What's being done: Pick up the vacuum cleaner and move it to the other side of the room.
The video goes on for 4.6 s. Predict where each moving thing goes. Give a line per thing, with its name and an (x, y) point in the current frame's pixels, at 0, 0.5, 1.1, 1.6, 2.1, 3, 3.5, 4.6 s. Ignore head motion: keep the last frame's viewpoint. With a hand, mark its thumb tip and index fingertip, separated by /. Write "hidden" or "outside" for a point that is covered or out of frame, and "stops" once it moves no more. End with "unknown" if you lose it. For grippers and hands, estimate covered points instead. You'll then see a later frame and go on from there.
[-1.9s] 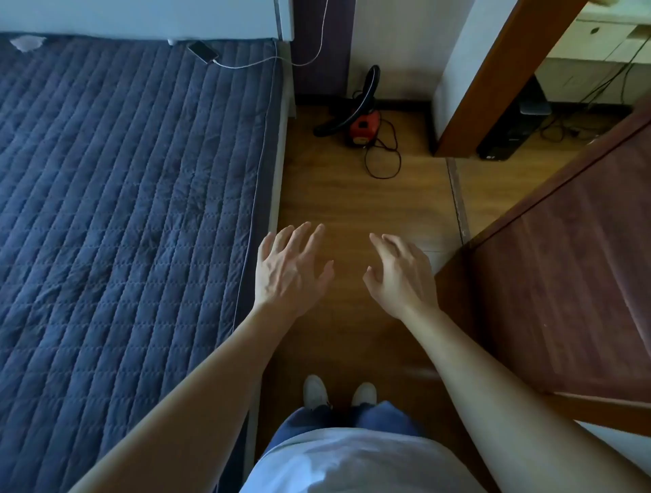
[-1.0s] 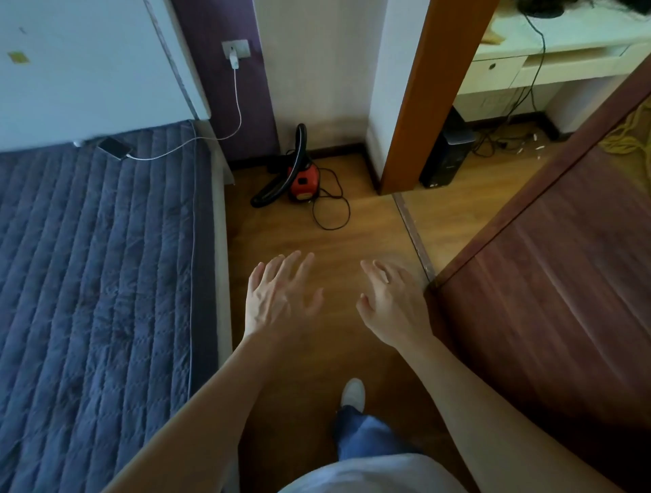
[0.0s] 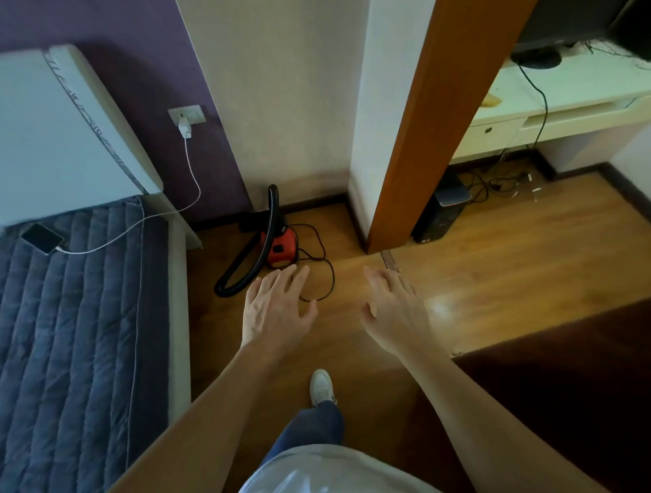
black vacuum wand with nozzle and hose: (240, 258) (240, 258) (240, 258) (240, 258) (240, 258) (240, 258) (259, 258) (246, 243)
black power cord: (317, 261) (317, 261) (317, 261) (317, 261) (317, 261) (317, 261) (317, 261) (307, 280)
left hand: (313, 301)/(301, 267) (299, 209)/(287, 188) (277, 155)/(262, 146) (244, 159)/(228, 150) (226, 198)/(219, 194) (248, 261)/(235, 259) (263, 268)/(251, 271) (251, 256)/(249, 261)
right hand: (363, 306)/(368, 271) (340, 207)/(344, 179) (314, 138)/(308, 120) (275, 142)/(268, 127) (249, 185)/(248, 174) (266, 225)/(271, 214) (267, 226)/(274, 215) (268, 218)/(270, 222)

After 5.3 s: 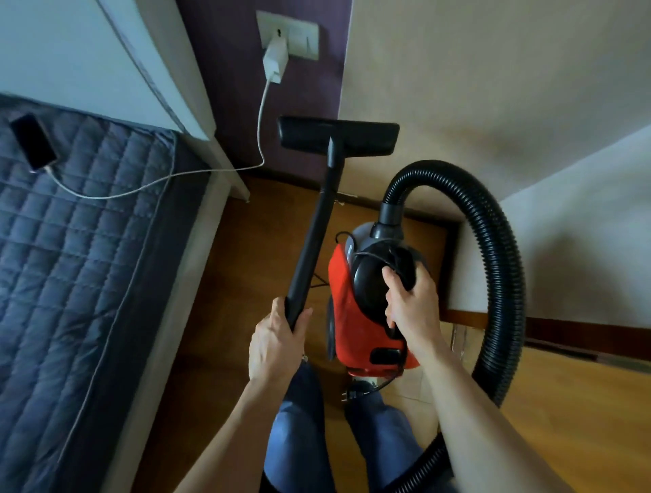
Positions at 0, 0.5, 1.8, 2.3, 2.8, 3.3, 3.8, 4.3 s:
red and black vacuum cleaner: (373, 305) (412, 371) outside outside outside outside outside hidden
black vacuum wand with nozzle and hose: (317, 232) (331, 264) hidden hidden hidden hidden hidden hidden
black power cord: (387, 381) (442, 489) outside outside outside outside outside outside
left hand: (307, 307)/(289, 307) (322, 386)/(289, 372) outside unknown
right hand: (385, 268)/(388, 267) (424, 342)/(424, 323) outside outside outside unknown

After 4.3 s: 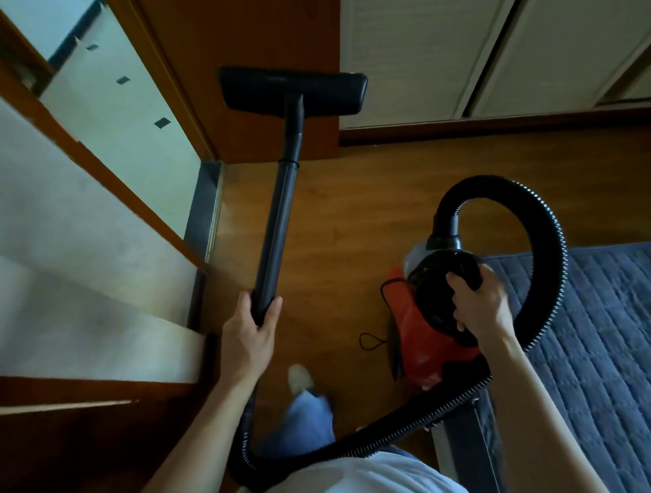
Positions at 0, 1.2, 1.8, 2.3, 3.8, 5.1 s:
red and black vacuum cleaner: (435, 315) (456, 121) (522, 86) (570, 55) outside outside
black vacuum wand with nozzle and hose: (279, 213) (386, 40) (489, 4) outside outside outside
black power cord: (374, 342) (397, 134) (487, 79) (516, 58) outside outside
left hand: (278, 298)/(263, 296) (366, 82)/(359, 89) (459, 32)/(445, 40) outside/(524, 3) outside outside
right hand: (452, 272)/(457, 280) (485, 100)/(481, 95) (552, 71)/(552, 68) (607, 39)/(609, 40) outside outside

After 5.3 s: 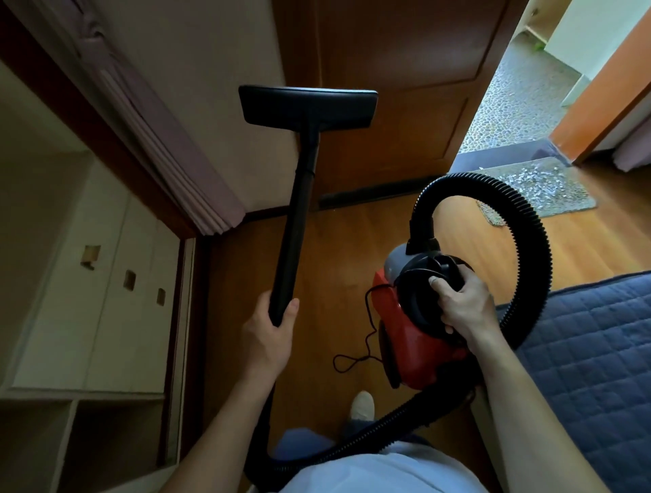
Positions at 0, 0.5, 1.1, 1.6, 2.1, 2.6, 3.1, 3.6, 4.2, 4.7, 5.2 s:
red and black vacuum cleaner: (420, 320) (421, 226) (458, 141) (507, 131) (596, 100) (643, 100) outside outside outside outside outside
black vacuum wand with nozzle and hose: (296, 222) (354, 138) (430, 59) (502, 54) (597, 33) outside outside outside outside outside outside
black power cord: (359, 358) (387, 200) (400, 103) (474, 93) (579, 49) (616, 60) outside outside outside outside outside
left hand: (295, 300)/(290, 299) (342, 194)/(334, 199) (395, 104)/(393, 105) (458, 88)/(453, 88) (547, 62)/(540, 63) (618, 49)/(608, 53) outside outside outside outside outside
right hand: (433, 277)/(435, 268) (438, 199)/(439, 199) (488, 121)/(488, 127) (540, 114)/(537, 123) (625, 85)/(625, 94) outside outside outside outside outside outside

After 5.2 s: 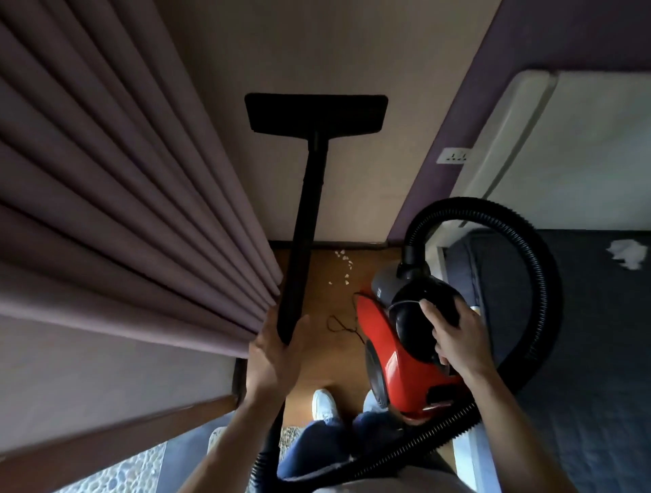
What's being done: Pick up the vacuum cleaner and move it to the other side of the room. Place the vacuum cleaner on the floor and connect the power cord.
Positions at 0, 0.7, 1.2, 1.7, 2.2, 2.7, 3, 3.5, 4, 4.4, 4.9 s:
red and black vacuum cleaner: (410, 344) (425, 319) (406, 314) (375, 314) (367, 312) stops
black vacuum wand with nozzle and hose: (304, 232) (320, 244) (333, 275) (337, 293) (340, 296) (333, 296) (331, 301) (335, 302) (345, 284) (354, 275) (353, 270)
black power cord: (344, 326) (447, 369) (422, 346) (383, 336) (374, 333) (363, 337) stops
left hand: (304, 320)/(295, 311) (322, 307)/(317, 306) (332, 323)/(331, 321) (333, 317)/(333, 314) (336, 311)/(336, 308) (337, 309)/(337, 305) (338, 309)/(336, 310) (333, 311)/(332, 296) (345, 278)/(346, 270) (354, 244)/(350, 238) (351, 246)/(344, 239)
right hand: (425, 299)/(430, 301) (429, 285)/(434, 290) (401, 283)/(405, 286) (369, 287)/(371, 289) (363, 287)/(364, 291) (342, 325)/(338, 305) (336, 342)/(327, 330) (337, 320)/(332, 312) (366, 281)/(364, 265) (373, 287)/(372, 274) (364, 291)/(373, 283)

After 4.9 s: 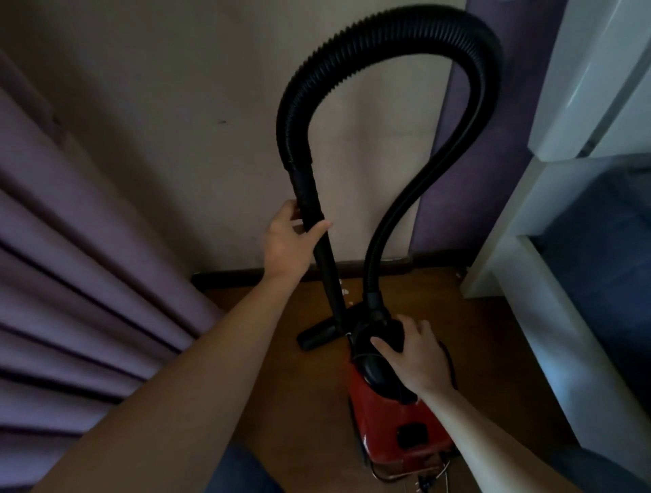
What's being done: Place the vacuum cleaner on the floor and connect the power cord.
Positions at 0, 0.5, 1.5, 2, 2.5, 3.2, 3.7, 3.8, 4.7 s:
red and black vacuum cleaner: (395, 391) (387, 364) (359, 342) (367, 342) stops
black vacuum wand with nozzle and hose: (324, 259) (327, 235) (316, 210) (325, 221) (366, 168) stops
black power cord: (439, 472) (439, 472) (439, 472) (439, 472) (437, 404) (441, 401) (478, 312) (480, 283) (449, 166)
left hand: (327, 222)/(311, 210) (325, 208)/(308, 198) (323, 206)/(314, 194) (327, 215)/(311, 232) (361, 302)/(364, 286) (383, 334)/(385, 323) (407, 323)/(429, 299) (422, 308)/(444, 290) (396, 259)/(397, 267)
right hand: (376, 339)/(396, 319) (355, 328)/(377, 302) (332, 303)/(361, 284) (402, 327)/(413, 315) (439, 443)/(434, 431) (397, 421)/(404, 431) (452, 363)/(449, 370) (466, 344)/(459, 351) (473, 281)/(466, 278)

